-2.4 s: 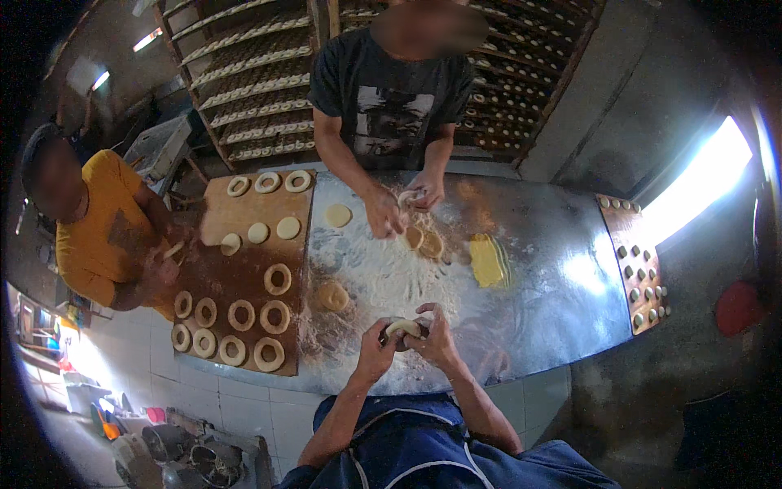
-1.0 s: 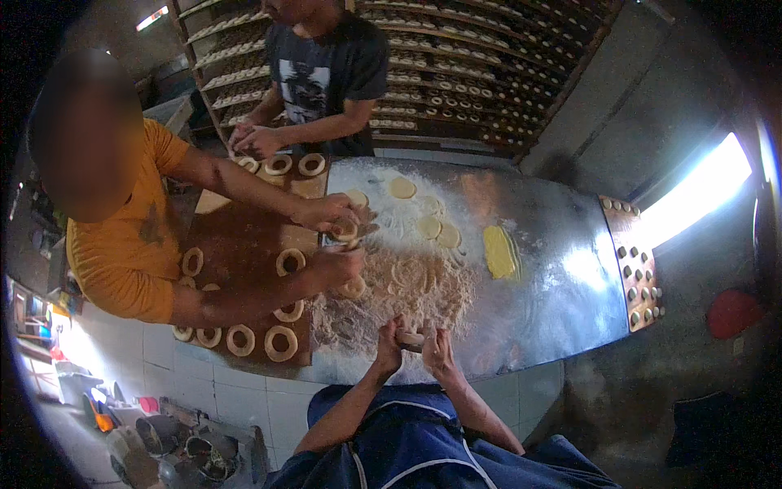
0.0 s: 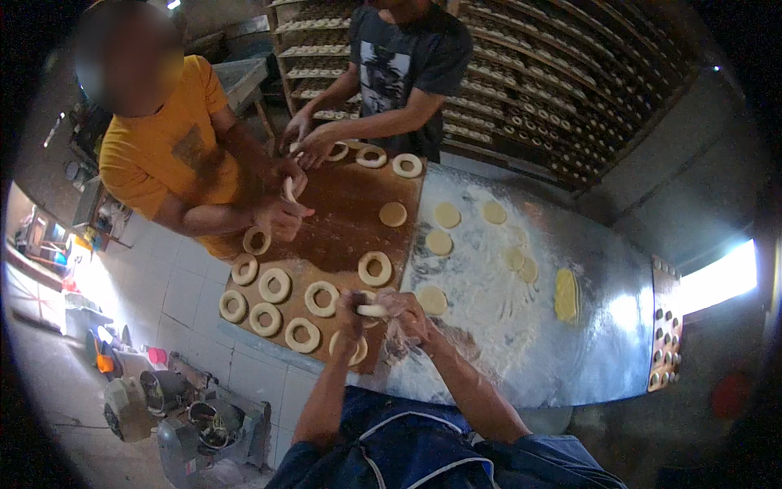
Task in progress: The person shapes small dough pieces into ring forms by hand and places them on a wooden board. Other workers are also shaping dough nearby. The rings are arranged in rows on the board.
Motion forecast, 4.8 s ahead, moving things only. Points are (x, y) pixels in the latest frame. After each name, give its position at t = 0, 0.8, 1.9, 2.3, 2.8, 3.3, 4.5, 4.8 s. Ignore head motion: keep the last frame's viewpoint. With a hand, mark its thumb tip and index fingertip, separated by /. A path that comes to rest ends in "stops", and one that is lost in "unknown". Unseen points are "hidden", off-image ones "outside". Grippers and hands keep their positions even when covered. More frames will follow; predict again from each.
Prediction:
pale dough piece shaped into a ring: (373, 311) (336, 258) stops
pale dough piece shaped into a ring: (430, 300) (425, 303) (493, 358) (492, 362) (484, 359) (460, 360) (388, 273) (386, 228)
left hand: (347, 285)/(361, 295) (331, 252)/(321, 244) (485, 370)/(480, 343) (479, 350)/(478, 343) (470, 338)/(474, 344) (459, 347)/(461, 346) (356, 251)/(374, 266) (371, 218)/(364, 216)
right hand: (386, 304)/(385, 295) (439, 312)/(448, 299) (501, 358)/(494, 331) (501, 344)/(484, 356) (497, 352)/(483, 357) (458, 361)/(458, 344) (394, 279)/(397, 268) (407, 242)/(425, 235)

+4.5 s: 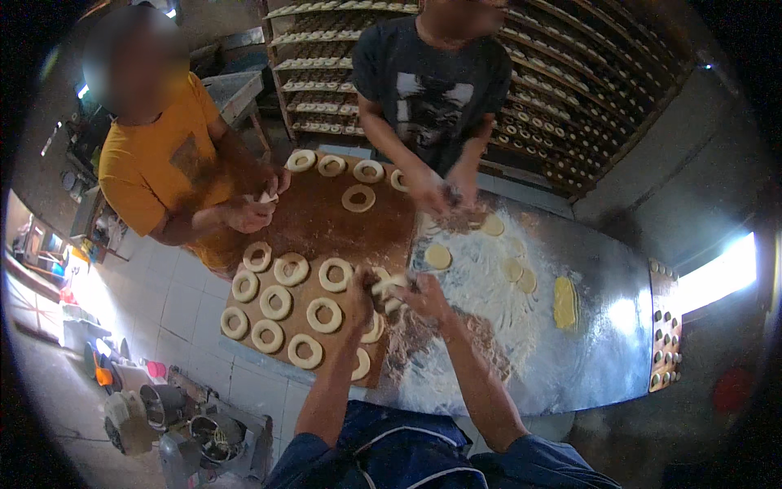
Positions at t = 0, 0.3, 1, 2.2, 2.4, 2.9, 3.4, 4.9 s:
pale dough piece shaped into a ring: (389, 289) (384, 243) stops
pale dough piece shaped into a ring: (437, 257) (439, 253) (443, 279) (504, 366) (501, 367) (487, 374) (454, 360) (342, 237)
left hand: (356, 267)/(374, 281) (370, 233)/(363, 231) (385, 259)/(385, 243) (500, 357)/(490, 350) (474, 346)/(481, 355) (480, 354)/(482, 360) (448, 344)/(446, 343) (424, 283)/(421, 270)
right hand: (395, 295)/(397, 283) (407, 257)/(424, 248) (445, 282)/(448, 272) (507, 354)/(493, 363) (510, 349)/(494, 365) (485, 374)/(489, 365) (457, 356)/(462, 357) (521, 286)/(528, 277)

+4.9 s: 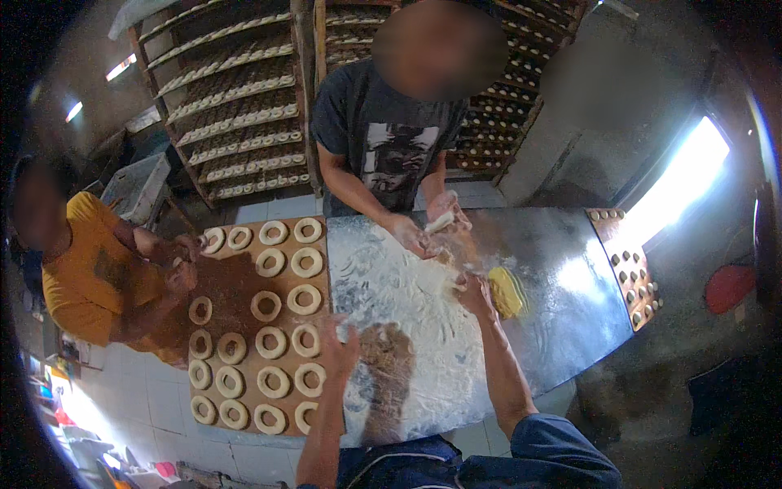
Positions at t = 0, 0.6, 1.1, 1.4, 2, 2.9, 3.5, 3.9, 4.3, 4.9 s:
pale dough piece shaped into a ring: (462, 281) (465, 352) (476, 367) (474, 373) (435, 383) (243, 356) (220, 306) (201, 315) (201, 315) hidden
left hand: (350, 326)/(344, 315) (447, 354)/(443, 349) (453, 365)/(445, 350) (446, 360)/(446, 363) (407, 361)/(416, 369) (252, 347)/(262, 347) (232, 308)/(226, 312) (247, 317)/(239, 311) (350, 387)/(341, 383) (405, 411)/(385, 395)
right hand: (455, 292)/(459, 280) (457, 356)/(463, 332) (463, 342)/(452, 352) (454, 367)/(450, 348) (429, 364)/(423, 366) (277, 351)/(282, 348) (275, 322)/(284, 297) (377, 360)/(376, 339) (401, 366)/(397, 362) (446, 427)/(427, 427)

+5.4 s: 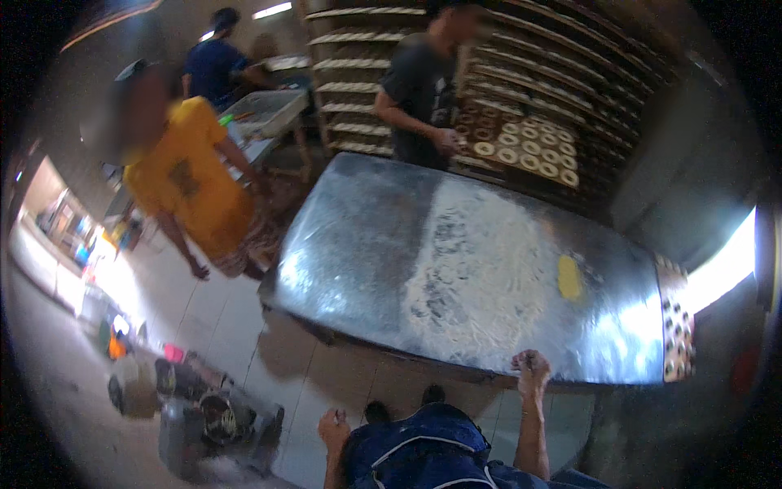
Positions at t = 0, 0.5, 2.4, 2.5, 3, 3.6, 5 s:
left hand: (340, 412)/(339, 414) (360, 364)/(357, 367) (416, 352)/(397, 350) (412, 350)/(390, 350) (418, 332)/(400, 334) (420, 337)/(404, 341) (415, 368)/(398, 361)
right hand: (523, 353)/(518, 358) (515, 391)/(512, 399) (609, 348)/(613, 340) (605, 341)/(609, 333) (551, 281)/(552, 269) (544, 270)/(544, 265) (611, 305)/(609, 311)

